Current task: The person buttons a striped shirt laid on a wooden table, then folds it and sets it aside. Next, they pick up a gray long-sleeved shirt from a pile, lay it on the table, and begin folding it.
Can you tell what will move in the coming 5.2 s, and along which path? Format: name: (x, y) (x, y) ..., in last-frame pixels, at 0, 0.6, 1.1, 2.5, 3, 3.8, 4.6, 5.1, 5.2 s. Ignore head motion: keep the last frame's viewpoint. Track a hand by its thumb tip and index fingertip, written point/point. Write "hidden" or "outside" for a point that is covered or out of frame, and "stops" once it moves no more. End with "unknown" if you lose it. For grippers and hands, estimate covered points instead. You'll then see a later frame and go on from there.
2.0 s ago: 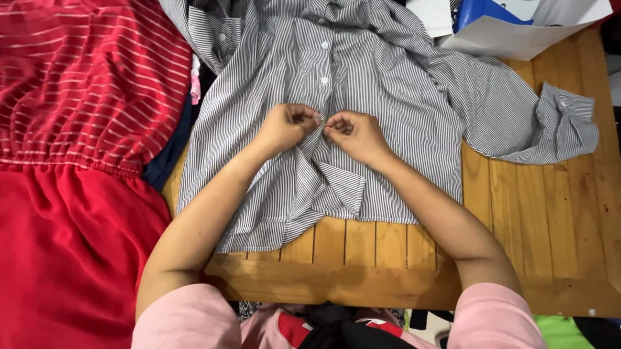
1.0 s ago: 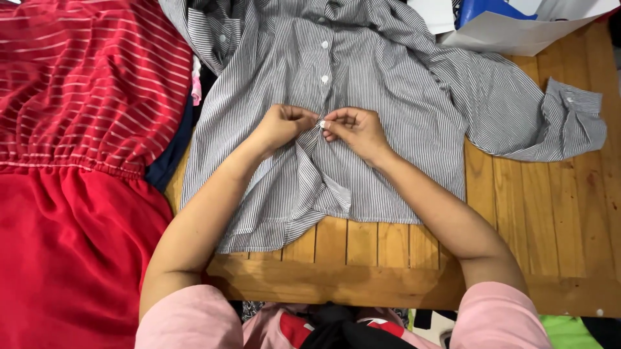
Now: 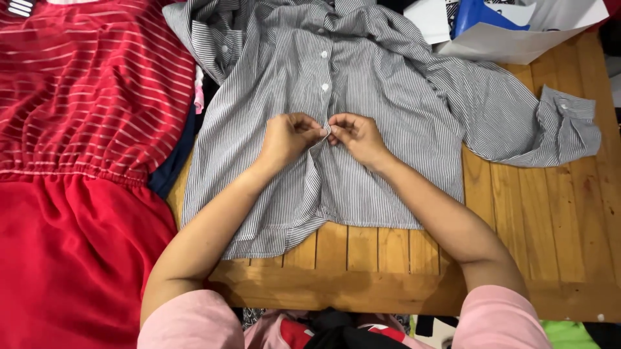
gray and white striped button-up shirt: (325, 89) (325, 91) (326, 91) (321, 95) (323, 94) (323, 95) (327, 119) (328, 171) (328, 170)
left hand: (323, 133)/(322, 129) (328, 137)/(329, 130) (332, 133)/(327, 132) (319, 124)/(320, 127) (323, 127)/(323, 129) (321, 126)/(324, 130) (309, 151)/(294, 110) (310, 209)/(300, 162) (314, 190)/(299, 154)
right hand: (334, 130)/(331, 124) (333, 129)/(330, 124) (331, 131)/(334, 122) (325, 129)/(324, 121) (329, 126)/(328, 121) (329, 125)/(328, 114) (350, 137)/(362, 101) (352, 194)/(363, 155) (351, 181)/(364, 149)

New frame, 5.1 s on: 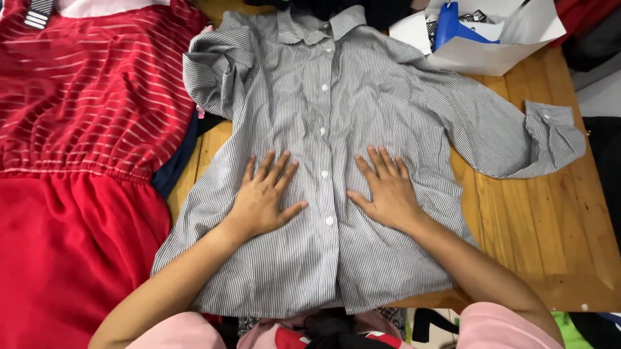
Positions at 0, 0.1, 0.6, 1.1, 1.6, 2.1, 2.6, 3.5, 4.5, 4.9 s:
gray and white striped button-up shirt: (324, 173) (324, 172) (327, 173) (327, 205) (333, 234) (331, 190) (330, 193) (327, 193) (328, 199) (339, 198)
left hand: (307, 206)/(297, 163) (311, 188)/(297, 156) (305, 85)/(294, 64) (309, 126)/(296, 95) (302, 148)/(288, 130) (283, 59)/(274, 62) (271, 63)/(277, 28) (277, 36)/(260, 23) (255, 82)/(242, 82) (233, 89)/(224, 87)
right hand: (347, 193)/(357, 157) (346, 181)/(358, 152) (345, 82)/(358, 63) (345, 125)/(360, 99) (355, 162)/(363, 147) (376, 57)/(378, 66) (373, 62)/(371, 45) (363, 53)/(364, 39) (403, 82)/(407, 79) (427, 71)/(432, 74)

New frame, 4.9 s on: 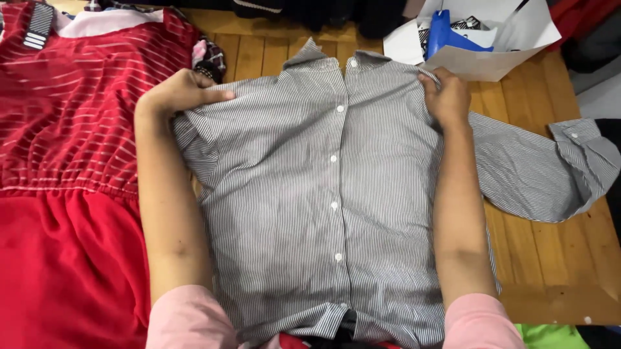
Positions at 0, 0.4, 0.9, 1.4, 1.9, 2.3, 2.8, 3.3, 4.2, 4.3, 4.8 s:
gray and white striped button-up shirt: (334, 205) (327, 190) (326, 194) (329, 196) (329, 192) (320, 196) (276, 203) (207, 197) (193, 178) (192, 177) (180, 176)
left hand: (226, 99)/(219, 97) (177, 56)/(175, 53) (229, 61)/(217, 52) (249, 88)/(242, 75) (225, 87)/(225, 72) (188, 60)/(179, 71) (86, 43)/(68, 67) outside (42, 46)/(17, 57) (35, 43)/(16, 54) (10, 64)/outside
right hand: (421, 75)/(427, 78) (406, 79)/(401, 72) (391, 87)/(390, 86) (382, 89)/(393, 85) (396, 75)/(395, 71) (386, 62)/(387, 65) (314, 38)/(325, 44) (208, 17)/(231, 30) (193, 28)/(211, 34) (190, 24)/(205, 31) (200, 40)/(204, 29)

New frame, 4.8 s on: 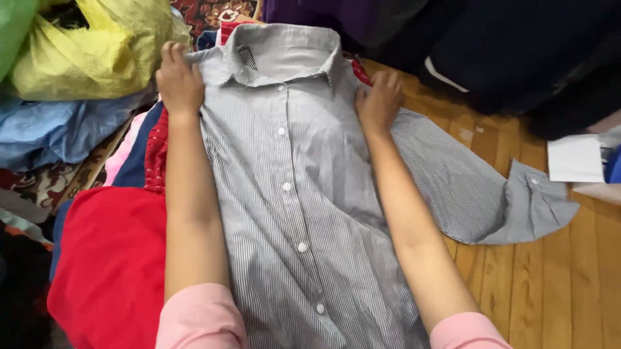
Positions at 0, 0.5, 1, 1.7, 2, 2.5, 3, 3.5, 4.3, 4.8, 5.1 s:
gray and white striped button-up shirt: (298, 208) (308, 208) (302, 206) (301, 214) (289, 217) (239, 202) (239, 209) (237, 220) (212, 228) (207, 232) (195, 225)
left hand: (195, 65)/(183, 48) (198, 127)/(180, 113) (211, 157)/(200, 163) (215, 192)/(215, 177) (224, 183)/(214, 160) (118, 142)/(97, 156) (138, 163)/(131, 166) (118, 233)/(124, 233) (95, 213)/(77, 211) (342, 145)/(346, 135) (377, 159)/(381, 134)
right hand: (361, 89)/(372, 82) (373, 136)/(383, 113) (411, 215)/(391, 179) (425, 219)/(393, 185) (390, 208)/(374, 199) (343, 232)/(333, 230) (327, 236)/(319, 222) (325, 319)/(312, 323) (282, 345)/outside (405, 187)/(418, 158) (425, 197)/(433, 182)

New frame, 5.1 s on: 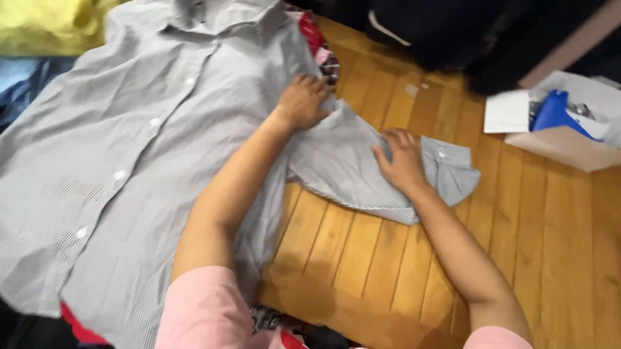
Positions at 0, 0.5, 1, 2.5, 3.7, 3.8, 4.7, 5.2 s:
gray and white striped button-up shirt: (150, 170) (154, 171) (151, 173) (146, 174) (152, 176) (153, 178) (174, 163) (174, 163)
left hand: (330, 113)/(334, 89) (317, 45)/(308, 49) (384, 116)/(382, 87) (382, 119)/(375, 106) (185, 139)/(153, 154) (190, 139)/(153, 156) (182, 104)/(185, 89) (431, 114)/(440, 104)
right hand: (373, 148)/(382, 135) (406, 150)/(411, 145) (452, 159)/(446, 152) (495, 57)/(474, 57) (260, 8)/(290, 21) (249, 15)/(278, 25) (375, 71)/(380, 63) (574, 194)/(576, 190)

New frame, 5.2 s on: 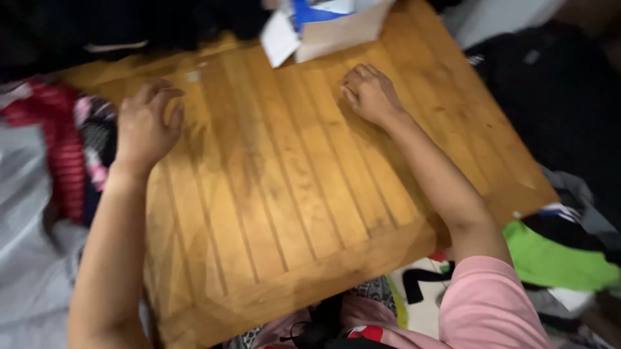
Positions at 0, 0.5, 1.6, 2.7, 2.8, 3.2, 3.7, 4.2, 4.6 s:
dark gray long-sleeved shirt: (558, 107) (558, 107) (558, 107) (605, 151) (601, 154) (591, 158) (591, 154) (583, 149) (584, 144)
left hand: (180, 106)/(180, 92) (350, 97)/(352, 91) (430, 115)/(432, 109) (501, 98)/(510, 90) (491, 93)/(500, 83) (471, 104)/(476, 109) (460, 137)/(444, 131) (469, 136)/(448, 128) (455, 125)/(440, 117)
right hand: (345, 89)/(345, 84) (470, 119)/(475, 119) (492, 146)/(492, 147) (516, 155)/(527, 139) (531, 165)/(539, 156) (519, 158)/(532, 142) (479, 158)/(495, 146) (537, 167)/(540, 161) (532, 173)/(530, 168)

